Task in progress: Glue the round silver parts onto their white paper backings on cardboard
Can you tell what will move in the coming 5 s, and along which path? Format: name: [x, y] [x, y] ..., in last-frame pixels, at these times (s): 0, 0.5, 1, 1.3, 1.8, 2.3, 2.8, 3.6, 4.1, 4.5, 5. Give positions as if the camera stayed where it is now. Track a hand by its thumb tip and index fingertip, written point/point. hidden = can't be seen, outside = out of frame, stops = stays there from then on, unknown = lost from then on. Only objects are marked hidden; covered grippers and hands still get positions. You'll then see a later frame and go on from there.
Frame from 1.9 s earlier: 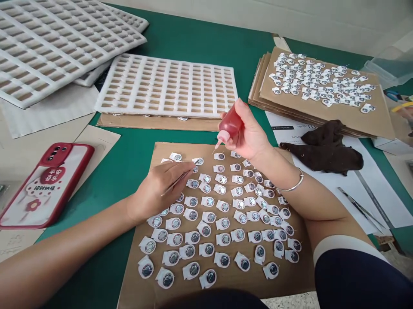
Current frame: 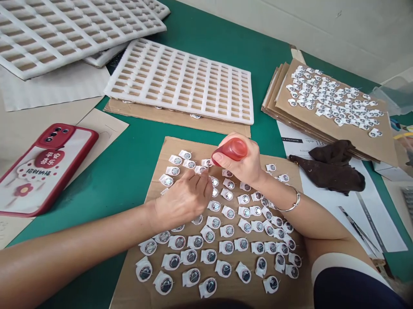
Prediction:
red glue squeeze bottle: [231, 151] [231, 151] [231, 150] [232, 148] [233, 145] [235, 147] [245, 140] [249, 160] [246, 160] [246, 165] [245, 166]
metal tweezers: [207, 179] [207, 178] [207, 178] [207, 176] [208, 175] [207, 177] [196, 191] [189, 185] stops
left hand: [201, 188]/[209, 180] [201, 188]/[210, 179] [201, 187]/[209, 179] [202, 186]/[210, 179] [201, 186]/[210, 179] [200, 185]/[210, 179] [201, 183]/[212, 181] [202, 180]/[214, 175] stops
right hand: [212, 157]/[221, 152] [212, 158]/[222, 151] [212, 157]/[222, 152] [214, 154]/[222, 149] [216, 152]/[225, 146] [216, 156]/[227, 147] [230, 140]/[234, 138] [239, 163]/[243, 155] [236, 164]/[240, 154] [233, 171]/[239, 158] [232, 172]/[238, 159]

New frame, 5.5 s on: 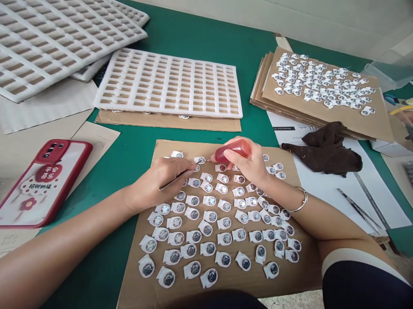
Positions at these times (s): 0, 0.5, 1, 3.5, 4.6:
red glue squeeze bottle: [232, 152] [231, 152] [229, 154] hidden [207, 125]
metal tweezers: [176, 179] [175, 178] [174, 177] [135, 170] [159, 180]
left hand: [190, 175]/[200, 171] [188, 175]/[198, 169] [188, 175]/[199, 169] [166, 167]/[161, 162] [171, 173]/[178, 167]

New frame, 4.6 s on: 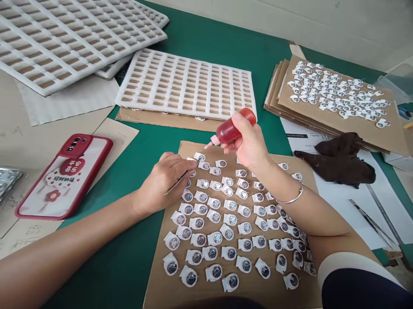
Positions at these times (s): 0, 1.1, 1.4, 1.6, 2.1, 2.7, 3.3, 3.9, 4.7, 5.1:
red glue squeeze bottle: [233, 128] [218, 145] [217, 146] [218, 145] [218, 145] [219, 144] [220, 142] [222, 141] [227, 142] [226, 143]
metal tweezers: [179, 179] [196, 173] [196, 173] [196, 173] [196, 174] [196, 174] [195, 174] [187, 184] [178, 177] [179, 178]
left hand: [191, 173]/[199, 167] [196, 181]/[198, 180] [196, 180]/[197, 181] [197, 181]/[198, 180] [196, 181]/[200, 178] [196, 180]/[200, 178] [197, 180]/[200, 176] [193, 178]/[200, 178] [192, 173]/[200, 169] [192, 173]/[200, 169]
right hand: [236, 112]/[225, 130] [205, 148]/[213, 141] [204, 148]/[213, 142] [205, 148]/[213, 141] [205, 147]/[213, 141] [205, 145]/[215, 141] [207, 144]/[216, 138] [207, 145]/[217, 138] stops

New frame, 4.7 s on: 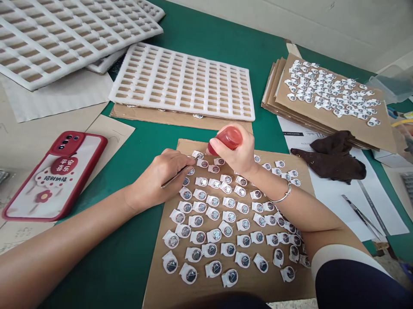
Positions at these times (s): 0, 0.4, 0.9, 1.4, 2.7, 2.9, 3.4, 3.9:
red glue squeeze bottle: [226, 140] [224, 141] [224, 143] [223, 143] [219, 145] [223, 140] [247, 112] [330, 86]
metal tweezers: [177, 175] [177, 176] [176, 176] [176, 174] [175, 171] [174, 171] [133, 143] [137, 145]
left hand: [190, 171]/[199, 167] [190, 171]/[199, 167] [189, 170]/[198, 167] [188, 169]/[196, 169] [187, 167]/[195, 168] [189, 167]/[196, 167] [156, 139]/[153, 133] [156, 142]/[154, 137]
right hand: [211, 141]/[219, 137] [209, 141]/[219, 138] [208, 144]/[218, 139] [208, 145]/[218, 141] [205, 147]/[214, 141] [213, 137]/[220, 137] [263, 87]/[242, 102] [360, 73]/[337, 73]

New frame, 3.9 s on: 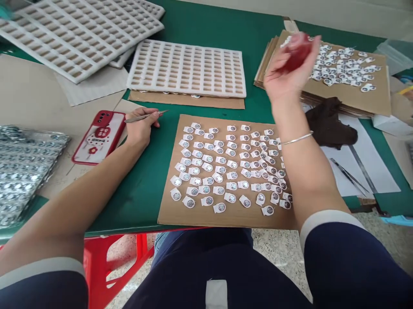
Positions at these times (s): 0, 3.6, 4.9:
red glue squeeze bottle: [297, 52] [303, 136] [303, 136]
right hand: [315, 35]/[292, 38] [239, 149]/[230, 144] [223, 155]/[220, 157]

